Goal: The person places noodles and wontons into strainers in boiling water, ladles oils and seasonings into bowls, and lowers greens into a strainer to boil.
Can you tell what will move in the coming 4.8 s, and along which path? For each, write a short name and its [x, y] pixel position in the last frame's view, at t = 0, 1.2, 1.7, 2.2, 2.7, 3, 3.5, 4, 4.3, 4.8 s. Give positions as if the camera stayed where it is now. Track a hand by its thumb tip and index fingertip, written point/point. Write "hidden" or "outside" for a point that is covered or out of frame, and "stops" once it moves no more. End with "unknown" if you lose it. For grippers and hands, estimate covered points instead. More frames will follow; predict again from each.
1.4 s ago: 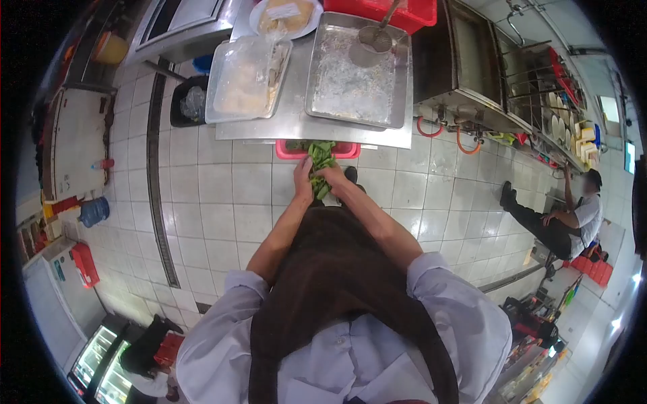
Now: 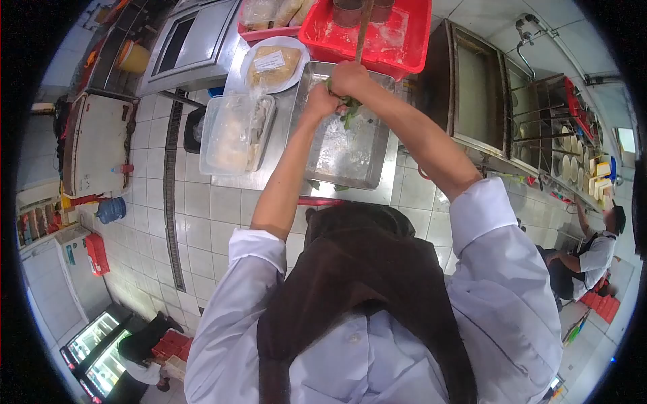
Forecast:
bunch of leafy greens: [347, 106] [353, 97] [353, 97] [353, 97] [353, 97] [353, 97] [353, 97] [419, 98] [463, 102] [584, 134]
long-handled strainer basket: [359, 56] [359, 56] [359, 56] [359, 56] [359, 56] [359, 56] [359, 56] [343, 74] [404, 77] [568, 115]
left hand: [345, 102]/[343, 101] [336, 134]/[337, 125] [351, 92]/[352, 89] [309, 190]/[306, 186] [330, 168]/[333, 162] [336, 100]/[346, 82] [290, 228]/[292, 225] [384, 19]/[375, 12] outside/[495, 9] unknown
right hand: [342, 92]/[342, 84] [357, 144]/[354, 136] [371, 101]/[367, 94] [357, 200]/[351, 191] [351, 180]/[343, 174] [347, 103]/[344, 99] [348, 88]/[351, 87] [359, 105]/[355, 98] [469, 200]/[469, 192] [550, 184]/[546, 186]

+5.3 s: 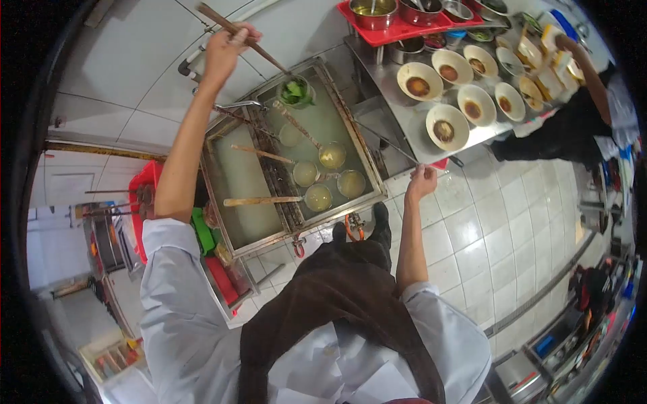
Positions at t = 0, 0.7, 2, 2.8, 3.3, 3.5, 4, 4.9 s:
bunch of leafy greens: [294, 92] [320, 100] [317, 108] [319, 116] [321, 116] [323, 115] [324, 114] hidden
long-handled strainer basket: [293, 89] [317, 101] [314, 108] [317, 115] [319, 116] [320, 115] [321, 115] [305, 114]
thin metal tongs: [390, 144] [357, 99] [330, 112] [331, 110] [332, 105] [338, 98] [340, 104] [329, 110]
left hand: [245, 28]/[252, 27] [249, 68]/[254, 63] [249, 76]/[254, 73] [265, 71]/[272, 71] [274, 65]/[279, 72] [273, 64]/[279, 69] [280, 63]/[285, 69] [283, 68]/[288, 72]
right hand: [420, 164]/[419, 166] [363, 98]/[362, 96] [336, 114]/[335, 112] [330, 111]/[331, 110] [332, 102]/[332, 101] [332, 99]/[332, 98] [338, 103]/[338, 102] [339, 118]/[337, 114]

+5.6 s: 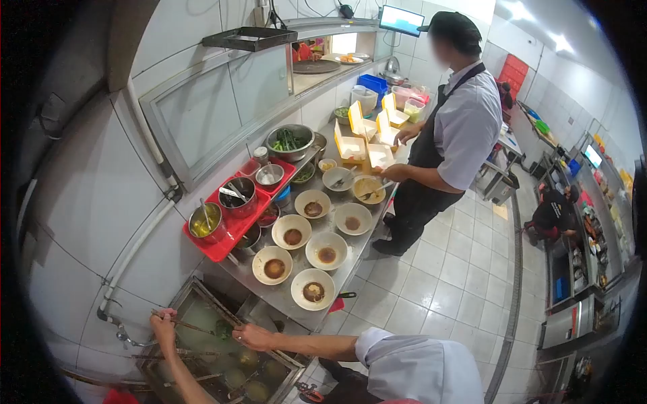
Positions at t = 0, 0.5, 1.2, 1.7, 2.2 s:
thin metal tongs: [234, 329] [276, 334] [289, 331] hidden hidden
left hand: [167, 314]/[170, 313] [154, 327]/[151, 321] outside unknown
right hand: [239, 340]/[237, 336] [292, 339]/[290, 335] [313, 341]/[311, 333] [336, 376]/[335, 372] outside

